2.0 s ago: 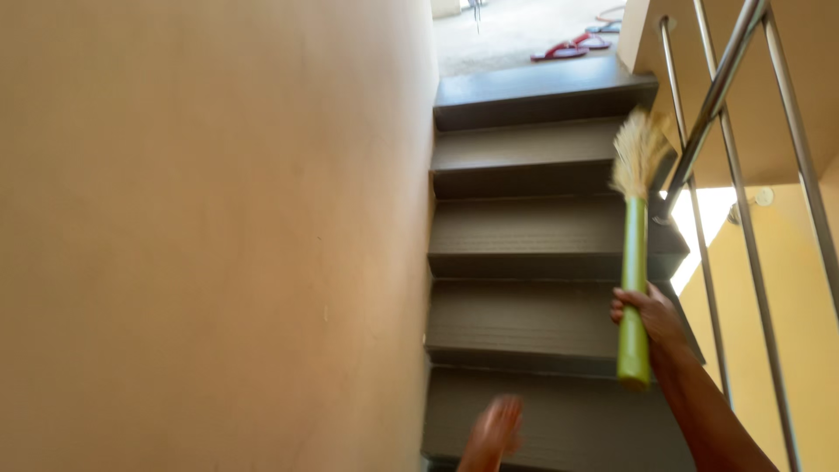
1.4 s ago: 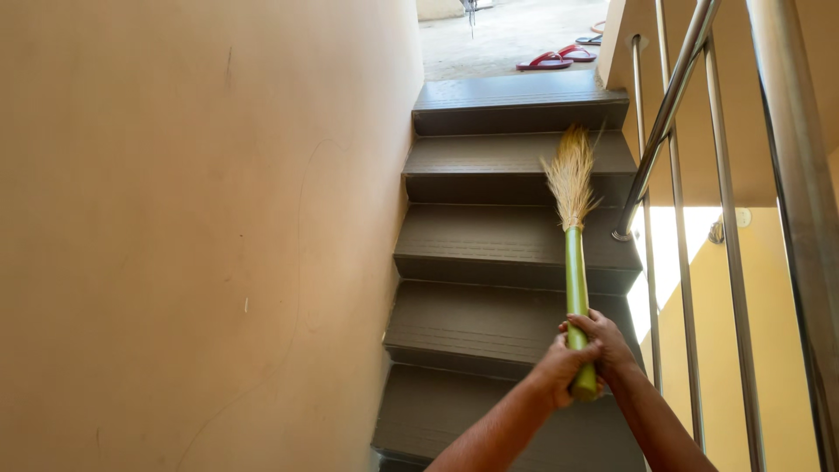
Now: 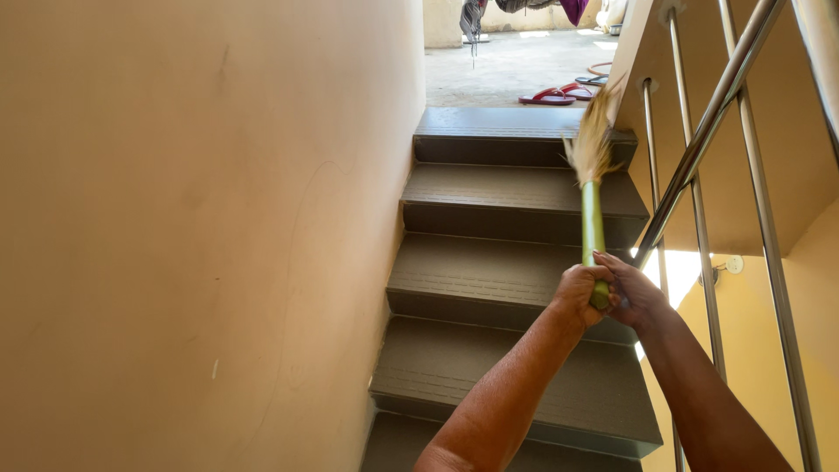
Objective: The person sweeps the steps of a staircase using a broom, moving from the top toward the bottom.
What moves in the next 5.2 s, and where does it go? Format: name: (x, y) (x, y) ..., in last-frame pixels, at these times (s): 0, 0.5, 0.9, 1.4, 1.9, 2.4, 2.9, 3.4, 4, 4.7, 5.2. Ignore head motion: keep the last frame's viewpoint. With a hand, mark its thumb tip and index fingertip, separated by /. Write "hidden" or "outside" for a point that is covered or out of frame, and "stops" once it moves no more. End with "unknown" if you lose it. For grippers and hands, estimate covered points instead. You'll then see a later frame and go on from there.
grass broom with green handle: (591, 203) (598, 172) (536, 168) (481, 202) (485, 233) (485, 221) (523, 213) (530, 222) (586, 225) (468, 184) (586, 186)
left hand: (613, 274)/(605, 264) (629, 251)/(622, 240) (574, 216)/(571, 214) (552, 274)/(522, 257) (533, 319)/(515, 293) (517, 293)/(509, 274) (557, 287)/(539, 270) (529, 262)/(543, 269) (612, 278)/(572, 271) (510, 251)/(500, 245) (563, 253)/(555, 244)
right hand: (597, 251)/(583, 258) (615, 229)/(603, 230) (561, 199)/(557, 214) (530, 255)/(517, 247) (516, 294)/(512, 280) (504, 271)/(496, 262) (610, 228)/(619, 217) (548, 268)/(539, 282) (578, 258)/(568, 270) (495, 226)/(498, 235) (561, 219)/(565, 227)

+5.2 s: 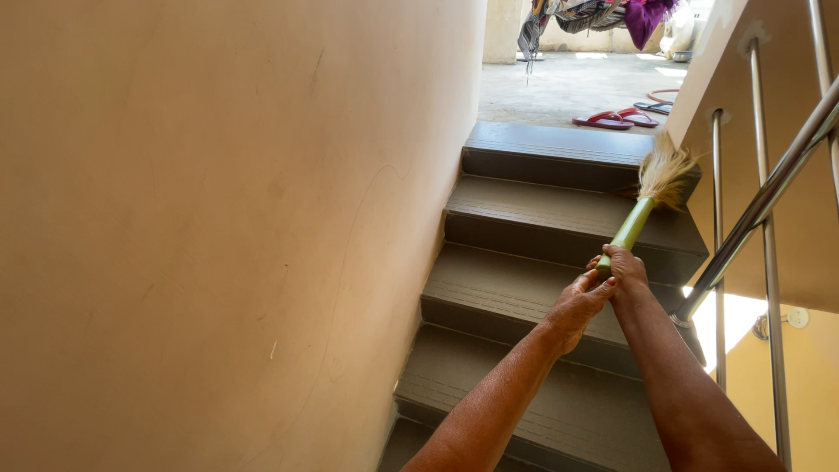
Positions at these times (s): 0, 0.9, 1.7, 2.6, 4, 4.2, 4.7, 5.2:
grass broom with green handle: (638, 214) (530, 220) (598, 265) (682, 326) (651, 323) (630, 322) (666, 341) (597, 317)
left hand: (613, 279)/(601, 270) (549, 292)/(550, 288) (599, 355)/(597, 353) (702, 419)/(681, 411) (710, 416)/(689, 410) (688, 413)/(657, 399) (691, 440)/(656, 412) (611, 416)/(586, 375)
right hand: (607, 246)/(609, 254) (549, 272)/(546, 279) (599, 335)/(600, 332) (698, 406)/(683, 405) (692, 449)/(684, 427) (718, 443)/(700, 419) (667, 405)/(676, 386) (669, 419)/(670, 383)

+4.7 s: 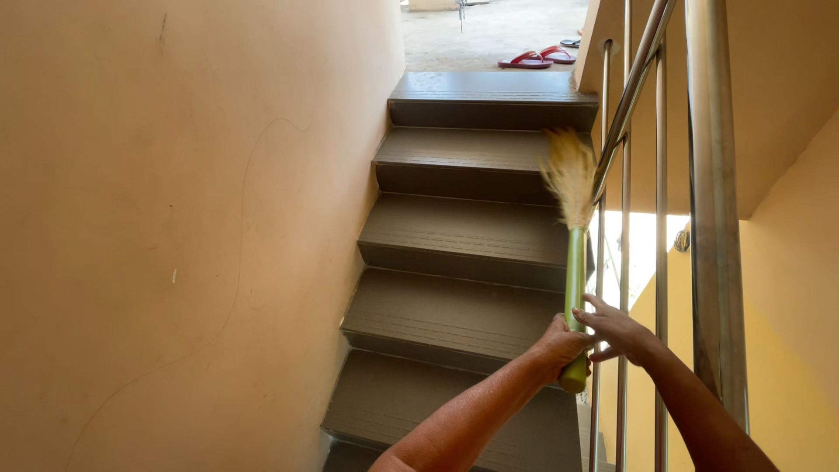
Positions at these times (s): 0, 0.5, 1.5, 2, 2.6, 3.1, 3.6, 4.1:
grass broom with green handle: (575, 258) (517, 246) (529, 250) (523, 255) (424, 239) (423, 235) (465, 240) (477, 237)
left hand: (596, 337)/(572, 321) (530, 327)/(513, 299) (558, 323)/(533, 301) (544, 329)/(523, 304) (455, 293)/(443, 285) (438, 294)/(436, 286) (474, 309)/(468, 298) (483, 309)/(478, 298)
right hand: (578, 312)/(590, 298) (579, 323)/(582, 294) (557, 312)/(540, 326) (529, 305)/(522, 308) (445, 281)/(444, 282) (429, 283)/(432, 279) (468, 296)/(470, 289) (477, 293)/(483, 283)

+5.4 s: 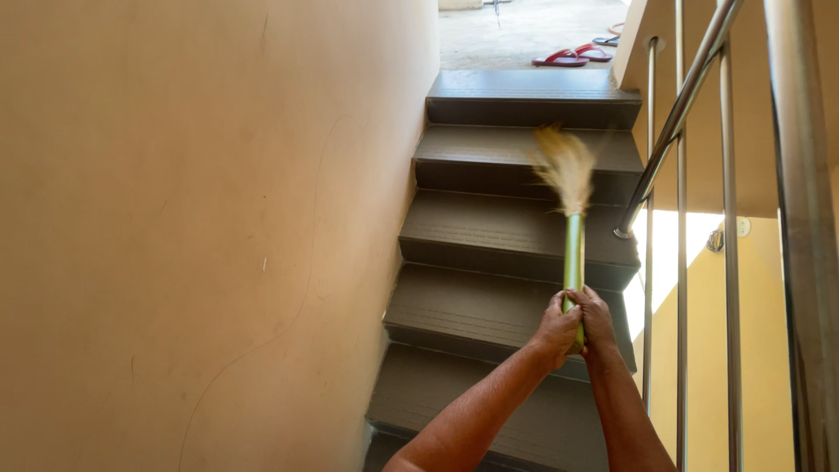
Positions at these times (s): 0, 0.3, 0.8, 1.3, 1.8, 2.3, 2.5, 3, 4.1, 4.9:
grass broom with green handle: (574, 239) (586, 243) (467, 207) (502, 208) (419, 223) (505, 223) (548, 230) (491, 237) (578, 247) (454, 244)
left hand: (578, 304)/(566, 290) (579, 306)/(572, 296) (495, 270)/(486, 262) (497, 281)/(493, 272) (444, 290)/(440, 283) (503, 294)/(499, 284) (531, 296)/(529, 288) (505, 313)/(500, 304) (567, 314)/(560, 305) (480, 315)/(467, 309)
right hand: (572, 288)/(566, 285) (573, 290)/(573, 287) (479, 260)/(483, 245) (494, 265)/(502, 255) (433, 278)/(439, 264) (499, 278)/(505, 269) (530, 282)/(536, 275) (494, 300)/(509, 282) (565, 298)/(573, 293) (470, 302)/(475, 287)

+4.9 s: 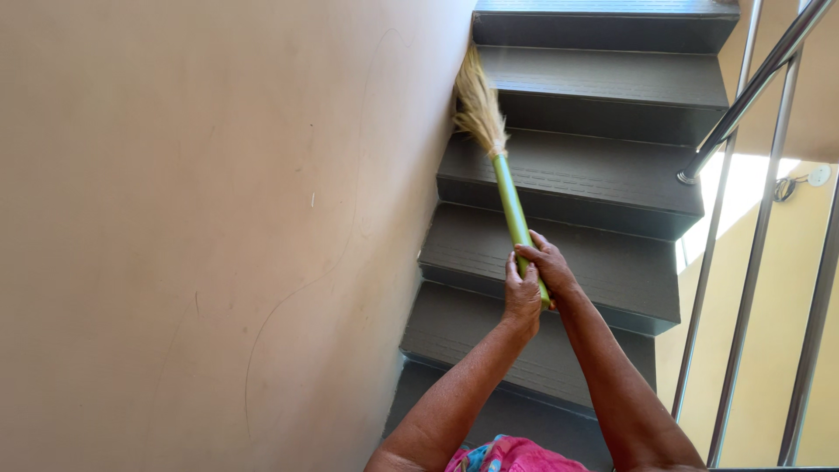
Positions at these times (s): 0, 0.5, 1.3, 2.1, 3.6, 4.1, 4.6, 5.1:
grass broom with green handle: (506, 184) (631, 194) (533, 180) (651, 195) (655, 201) (545, 187) (539, 192) (659, 222)
left hand: (529, 262)/(513, 253) (610, 271)/(599, 258) (552, 261)/(537, 253) (621, 267)/(611, 254) (629, 277)/(621, 264) (563, 273)/(552, 259) (561, 283)/(543, 267) (624, 307)/(615, 289)
right hand: (518, 246)/(523, 231) (611, 253)/(620, 244) (542, 244)/(549, 229) (623, 248)/(627, 244) (628, 259)/(644, 252) (551, 255)/(562, 234) (551, 263)/(561, 246) (620, 288)/(643, 276)

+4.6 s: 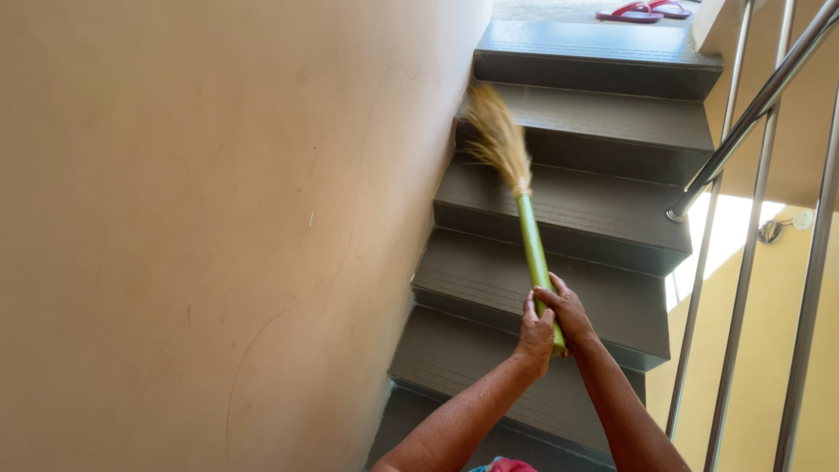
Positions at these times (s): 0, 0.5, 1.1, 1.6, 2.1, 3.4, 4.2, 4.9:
grass broom with green handle: (528, 223) (639, 254) (533, 238) (518, 237) (641, 256) (594, 217) (619, 235) (646, 245)
left hand: (549, 309)/(532, 295) (609, 334)/(599, 318) (549, 325)/(533, 311) (538, 325)/(519, 307) (606, 334)/(597, 318) (602, 291)/(588, 276) (635, 311)/(613, 297) (629, 308)/(618, 299)
right hand: (540, 290)/(548, 276) (604, 316)/(625, 306) (535, 309)/(553, 286) (524, 305)/(540, 287) (604, 315)/(624, 305) (593, 271)/(599, 263) (624, 291)/(626, 282) (627, 293)/(638, 289)

